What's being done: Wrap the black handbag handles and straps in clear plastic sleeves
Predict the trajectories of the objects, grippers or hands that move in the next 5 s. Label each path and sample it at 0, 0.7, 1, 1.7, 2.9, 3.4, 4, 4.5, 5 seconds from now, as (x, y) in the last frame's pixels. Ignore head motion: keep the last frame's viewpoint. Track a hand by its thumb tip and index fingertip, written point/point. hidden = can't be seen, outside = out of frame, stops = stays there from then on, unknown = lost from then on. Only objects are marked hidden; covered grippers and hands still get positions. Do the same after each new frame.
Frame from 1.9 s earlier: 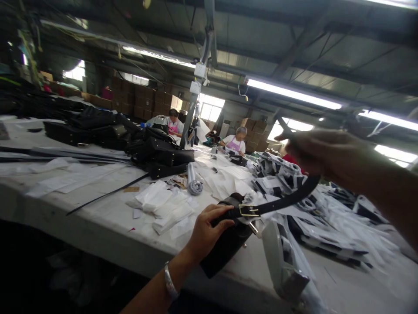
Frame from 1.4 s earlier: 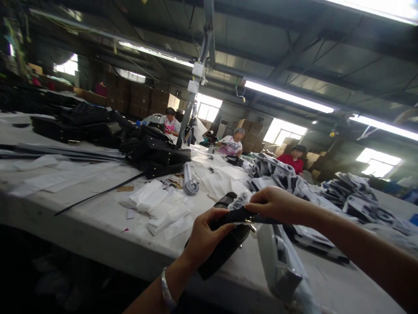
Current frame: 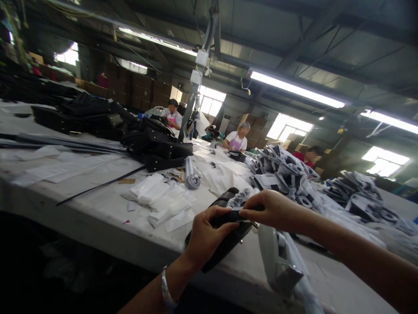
black handbag: (221, 234) (220, 233) (220, 233) (220, 234) (226, 232) (234, 238) (239, 241) (246, 238) (252, 239)
left hand: (236, 223)/(232, 212) (239, 228)/(236, 216) (235, 227)/(233, 215) (230, 222)/(228, 208) (171, 242)/(166, 247) (245, 179)/(247, 192) (257, 188)/(253, 187) (274, 183)/(269, 188) (278, 195)/(272, 193)
right hand: (241, 214)/(246, 221) (239, 220)/(250, 231) (233, 214)/(244, 225) (230, 221)/(228, 205) (248, 200)/(237, 189) (245, 189)/(234, 170) (257, 200)/(257, 195) (261, 199)/(245, 196) (265, 199)/(252, 198)

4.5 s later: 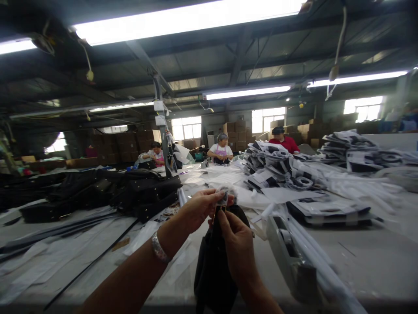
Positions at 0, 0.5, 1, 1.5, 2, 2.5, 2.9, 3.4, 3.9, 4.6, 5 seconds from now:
black handbag: (217, 260) (223, 258) (225, 264) (223, 263) (219, 261) (218, 256) (212, 255) (207, 249) (207, 244) (210, 247) (211, 248)
left hand: (226, 192)/(229, 197) (230, 203)/(233, 200) (228, 211)/(225, 204) (221, 223)/(221, 214) (215, 235)/(215, 227) (209, 275)/(203, 266) (207, 271)/(208, 268) (204, 282)/(204, 274) (206, 257)/(207, 256) (206, 258)/(207, 257) (206, 260)/(207, 260)
right hand: (221, 212)/(212, 214) (224, 211)/(219, 213) (216, 222)/(218, 218) (212, 232)/(224, 210) (218, 243)/(221, 217) (219, 254)/(215, 253) (214, 257)/(210, 256) (220, 262)/(216, 250) (215, 256)/(215, 250) (212, 255)/(215, 256) (214, 257)/(221, 266)

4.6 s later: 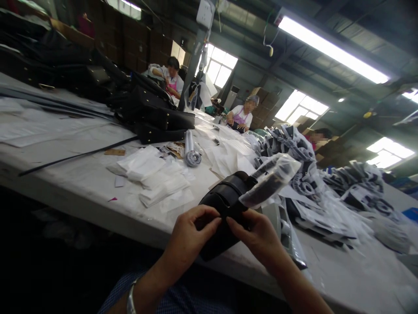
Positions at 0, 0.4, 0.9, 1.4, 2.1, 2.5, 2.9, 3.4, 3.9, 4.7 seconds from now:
black handbag: (227, 211) (228, 213) (229, 212) (228, 211) (229, 216) (246, 215) (279, 237) (257, 225) (235, 202) (232, 199)
left hand: (220, 220)/(219, 218) (220, 221)/(220, 221) (219, 221)/(218, 220) (220, 222)/(217, 221) (214, 247)/(199, 205) (208, 210)/(206, 187) (264, 168)/(257, 172) (210, 192)/(209, 185) (216, 229)/(220, 231) (184, 197)/(186, 195)
right hand: (227, 220)/(226, 220) (227, 222)/(229, 230) (227, 223)/(228, 227) (227, 224)/(228, 224) (238, 226)/(240, 230) (218, 217)/(219, 220) (327, 177)/(296, 171) (287, 211)/(266, 205) (237, 220)/(232, 220) (216, 222)/(216, 240)

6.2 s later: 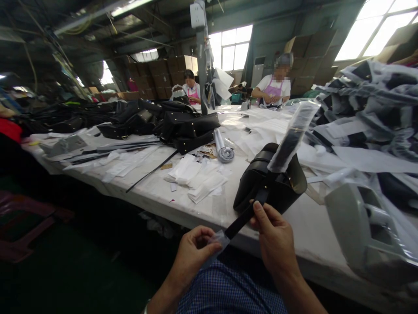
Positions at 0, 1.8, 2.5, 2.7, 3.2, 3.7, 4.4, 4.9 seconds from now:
clear plastic sleeve: (218, 240) (247, 218) (246, 216) (246, 217) (252, 209) (246, 225) (248, 226) (252, 214)
left hand: (222, 245)/(215, 239) (258, 206)/(254, 203) (249, 211)/(249, 211) (251, 210)/(249, 207) (245, 215)/(255, 208) (226, 223)/(228, 215) (254, 228)/(249, 225) (261, 210)/(253, 207)
right hand: (254, 204)/(250, 204) (246, 214)/(246, 210) (252, 207)/(251, 212) (253, 206)/(251, 211) (260, 198)/(256, 212) (258, 201)/(254, 213) (257, 202)/(253, 210) (262, 205)/(256, 215)

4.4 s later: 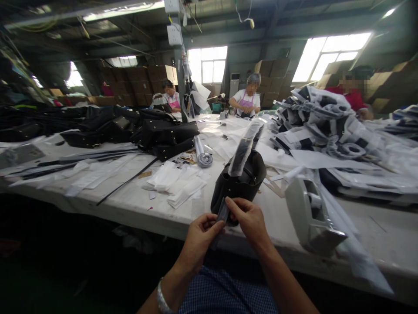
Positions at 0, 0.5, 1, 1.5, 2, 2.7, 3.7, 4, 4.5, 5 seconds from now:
clear plastic sleeve: (220, 222) (223, 210) (226, 208) (224, 209) (223, 209) (223, 208) (225, 212) (224, 212) stops
piece of clear tape: hidden hidden hidden (343, 235) (316, 250) (226, 205) (228, 209) (227, 208) stops
left hand: (225, 222)/(222, 221) (229, 205)/(224, 204) (230, 208)/(223, 205) (230, 209)/(221, 206) (229, 208)/(222, 204) (226, 209)/(225, 205) (227, 213)/(225, 218) stops
right hand: (226, 199)/(225, 207) (230, 201)/(227, 211) (336, 221)/(333, 226) (359, 236)/(347, 236) (313, 250)/(310, 250) (226, 204)/(227, 211) (226, 207)/(223, 211) (230, 202)/(221, 205) (233, 209)/(233, 209) (225, 203)/(221, 211)

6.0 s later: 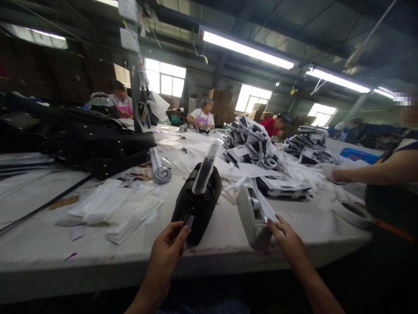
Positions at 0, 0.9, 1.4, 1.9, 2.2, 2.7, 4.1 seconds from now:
clear plastic sleeve: (187, 225) (182, 234) (185, 231) (185, 232) (185, 229) (186, 229) (186, 234)
piece of clear tape: hidden (272, 238) (260, 247) (189, 227) (188, 224) (190, 226) (188, 230)
left hand: (190, 226)/(186, 226) (189, 228)/(187, 229) (190, 230)/(186, 227) (189, 228)/(187, 228) (188, 228)/(187, 228) (188, 229)/(186, 229) (186, 231)/(188, 244)
right hand: (269, 220)/(268, 224) (275, 239)/(276, 238) (261, 250)/(260, 250) (189, 225)/(192, 233) (188, 223)/(189, 228) (192, 227)/(192, 233) (188, 228)/(189, 227)

